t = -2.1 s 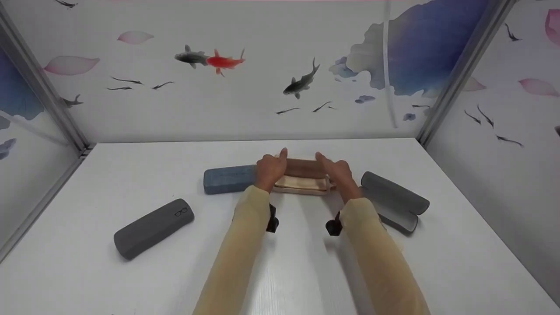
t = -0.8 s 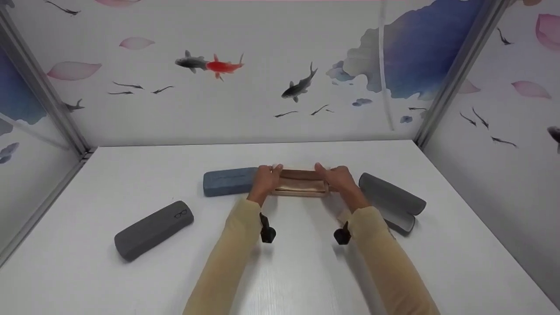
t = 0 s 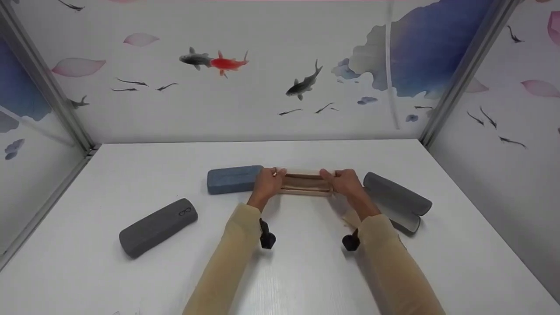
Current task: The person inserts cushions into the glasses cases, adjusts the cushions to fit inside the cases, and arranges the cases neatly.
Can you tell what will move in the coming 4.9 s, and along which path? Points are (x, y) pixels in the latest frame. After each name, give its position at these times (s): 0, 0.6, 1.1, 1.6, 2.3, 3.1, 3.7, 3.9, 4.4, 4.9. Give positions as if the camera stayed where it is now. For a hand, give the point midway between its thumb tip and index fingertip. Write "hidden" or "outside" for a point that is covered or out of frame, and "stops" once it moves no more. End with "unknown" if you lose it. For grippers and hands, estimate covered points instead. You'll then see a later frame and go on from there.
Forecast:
left hand: (287, 177) (287, 179) (286, 182) (287, 182) (286, 180) (285, 180) (295, 175) (304, 178) (325, 195) (343, 218)
right hand: (328, 178) (325, 177) (326, 179) (328, 178) (328, 180) (329, 182) (342, 193) (351, 201) (391, 226) (406, 245)

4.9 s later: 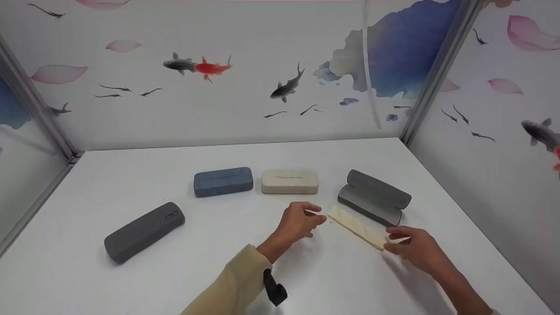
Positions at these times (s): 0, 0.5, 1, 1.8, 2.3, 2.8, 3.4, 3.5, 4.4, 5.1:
pale yellow cloth cushion: (358, 227) (358, 227) (357, 228) (362, 209) (370, 199) (370, 201) (369, 202) (369, 203) (370, 205) (371, 208)
left hand: (328, 214) (332, 203) (331, 208) (338, 198) (346, 186) (348, 189) (346, 190) (346, 190) (347, 190) (353, 170)
right hand: (388, 238) (387, 239) (387, 244) (391, 223) (399, 210) (399, 214) (398, 215) (398, 215) (398, 217) (418, 189)

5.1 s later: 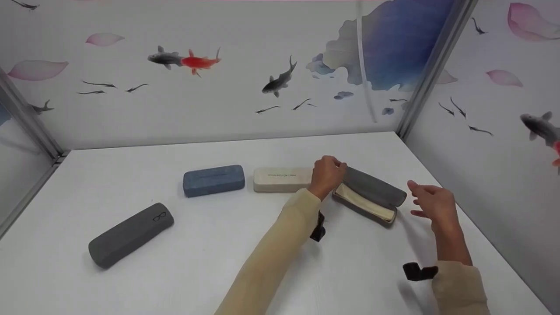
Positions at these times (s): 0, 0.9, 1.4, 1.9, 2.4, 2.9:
left hand: (347, 167) (353, 175) (351, 175) (350, 177) (346, 183) (345, 186)
right hand: (413, 185) (398, 200) (396, 202) (395, 204) (390, 208) (390, 210)

